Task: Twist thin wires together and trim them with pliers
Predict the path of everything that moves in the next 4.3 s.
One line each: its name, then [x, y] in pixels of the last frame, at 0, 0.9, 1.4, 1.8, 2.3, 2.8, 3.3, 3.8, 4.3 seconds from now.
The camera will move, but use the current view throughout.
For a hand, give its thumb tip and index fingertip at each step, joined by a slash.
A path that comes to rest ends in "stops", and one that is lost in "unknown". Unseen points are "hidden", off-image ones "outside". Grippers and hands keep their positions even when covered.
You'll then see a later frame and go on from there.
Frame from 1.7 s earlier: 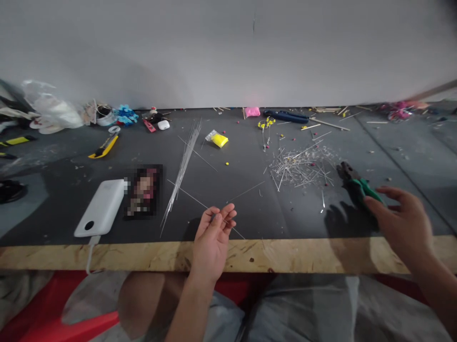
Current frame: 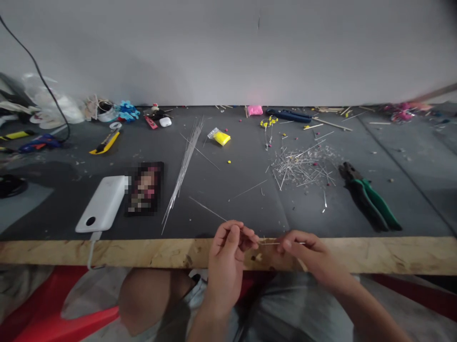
thin silver wire: [221, 219] [243, 220] [280, 215] [300, 216] [302, 217] stops
thin silver wire: [248, 190] [248, 190] [248, 190] [248, 190] [248, 190] [249, 188] [250, 192] [243, 200] [244, 204]
left hand: [239, 227]/[240, 228] [256, 236]/[260, 241] [281, 243]/[285, 252] [245, 206]/[246, 198] [228, 200]/[231, 197] [226, 201]/[229, 200] [228, 202]/[230, 205] [220, 205]/[220, 208] [215, 214]/[226, 210]
right hand: [280, 241]/[281, 258] [309, 181]/[307, 179] [277, 218]/[273, 219] [298, 210]/[293, 213] [300, 213]/[294, 214] stops

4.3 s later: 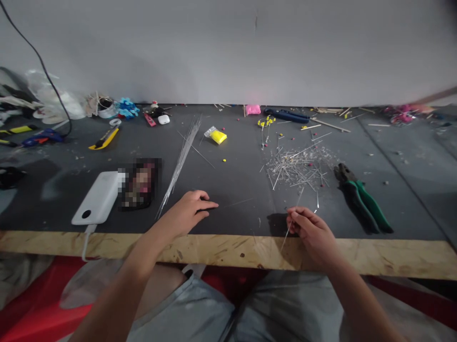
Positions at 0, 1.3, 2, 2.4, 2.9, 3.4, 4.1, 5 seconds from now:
thin silver wire: [292, 219] [292, 220] [292, 219] [293, 220] [293, 219] [293, 220] [266, 221] [256, 158]
thin silver wire: [236, 202] [236, 206] [222, 207] [223, 207] [222, 208] [222, 209] [227, 184] [254, 175]
left hand: [206, 211]/[218, 208] [217, 213]/[226, 220] [222, 240]/[225, 219] [219, 239]/[224, 222] [209, 236]/[219, 241] [207, 238]/[218, 240] [229, 210]/[236, 209] [255, 162]/[255, 169]
right hand: [291, 211]/[288, 212] [294, 211]/[291, 212] [293, 211]/[291, 212] [294, 211]/[291, 212] [293, 211]/[291, 212] [293, 211]/[291, 212] [262, 219]/[256, 217] [257, 153]/[252, 157]

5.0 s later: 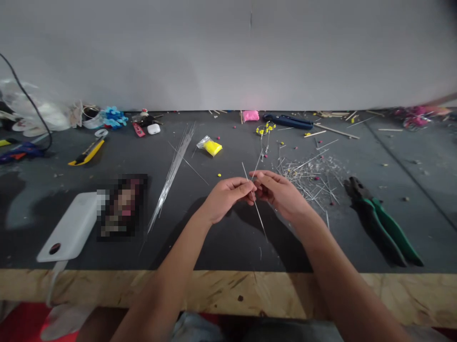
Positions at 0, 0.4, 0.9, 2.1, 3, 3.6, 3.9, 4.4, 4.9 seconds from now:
thin silver wire: [256, 179] [255, 179] [256, 184] [248, 185] [240, 199] [262, 177] [265, 186] [245, 200] [250, 205]
thin silver wire: [253, 199] [246, 189] [232, 205] [230, 172] [222, 159] [217, 155] [207, 157] [209, 169] [215, 169]
left hand: [254, 185]/[255, 192] [241, 177]/[244, 182] [246, 187]/[249, 188] [237, 176]/[239, 176] [232, 175]/[235, 175] [233, 174]/[235, 174] [231, 174]/[231, 174] [236, 177]/[237, 177] [245, 183]/[246, 186]
right hand: [257, 174]/[251, 176] [259, 174]/[258, 177] [262, 178]/[260, 180] [248, 189]/[250, 194] [221, 215]/[232, 219] [272, 176]/[267, 176] [268, 177]/[268, 168] [241, 196]/[241, 196] [249, 189]/[246, 191]

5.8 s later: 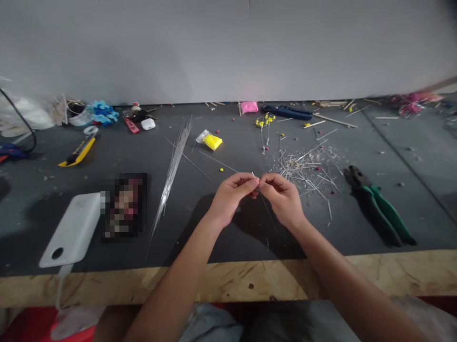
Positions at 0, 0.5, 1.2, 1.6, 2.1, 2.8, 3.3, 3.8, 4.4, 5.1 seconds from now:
thin silver wire: [264, 202] [249, 209] [260, 187] [258, 186] [257, 184] [255, 184] [257, 185] [256, 192] [250, 212] [285, 153]
thin silver wire: [227, 166] [232, 170] [232, 169] [230, 170] [232, 168] [228, 167] [233, 166] [238, 158] [219, 192] [247, 123]
left hand: [259, 182]/[257, 181] [260, 181]/[258, 183] [263, 183]/[260, 188] [257, 181]/[257, 188] [257, 183]/[257, 186] [254, 182]/[255, 185] [256, 184]/[256, 187] [254, 194]/[257, 195] [250, 216]/[251, 215] [283, 153]/[282, 155]
right hand: [259, 185]/[258, 187] [262, 186]/[262, 190] [261, 181]/[261, 184] [259, 180]/[258, 181] [258, 181]/[259, 180] [255, 185]/[258, 180] [258, 185]/[262, 183] [258, 191]/[259, 189] [255, 216]/[254, 213] [285, 152]/[287, 155]

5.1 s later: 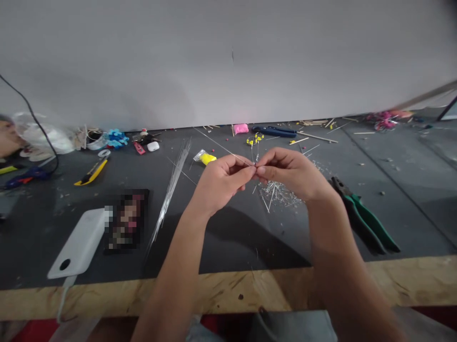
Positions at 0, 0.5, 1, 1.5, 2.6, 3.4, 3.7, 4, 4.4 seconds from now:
thin silver wire: [256, 171] [247, 163] [245, 161] [246, 166] [244, 159] stops
thin silver wire: [226, 149] [223, 142] [235, 144] [239, 147] [219, 139] [220, 152] [220, 151] [219, 142] [218, 146]
left hand: [254, 170]/[255, 172] [247, 162]/[247, 167] [246, 161]/[244, 167] [249, 163]/[249, 158] [244, 155]/[241, 156] [245, 160]/[244, 159] stops
right hand: [256, 170]/[258, 172] [248, 161]/[249, 164] [246, 160]/[246, 161] [245, 166]/[250, 165] [246, 156]/[245, 158] [251, 153]/[244, 159] [250, 157]/[245, 158] stops

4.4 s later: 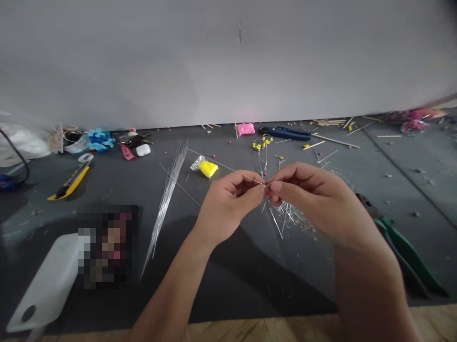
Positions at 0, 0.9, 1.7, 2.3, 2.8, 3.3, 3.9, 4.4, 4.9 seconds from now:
thin silver wire: [266, 191] [266, 193] [266, 199] [270, 195] [270, 190] [269, 182] [266, 177] [267, 175] [259, 174]
thin silver wire: [227, 167] [227, 173] [227, 177] [230, 177] [233, 177] [233, 175] [231, 175] [229, 175] [221, 177]
left hand: [267, 189]/[267, 187] [263, 191]/[264, 187] [266, 199]/[263, 201] [269, 200]/[267, 203] [269, 188]/[267, 195] [270, 182]/[265, 183] [270, 180]/[264, 181] [267, 178]/[267, 184] [259, 174]/[257, 176]
right hand: [269, 184]/[269, 189] [269, 185]/[268, 191] [268, 191]/[269, 194] [269, 187]/[273, 188] [269, 183]/[272, 184] [266, 177]/[271, 183] [267, 177]/[270, 182] [270, 181]/[264, 174] [263, 178]/[257, 171]

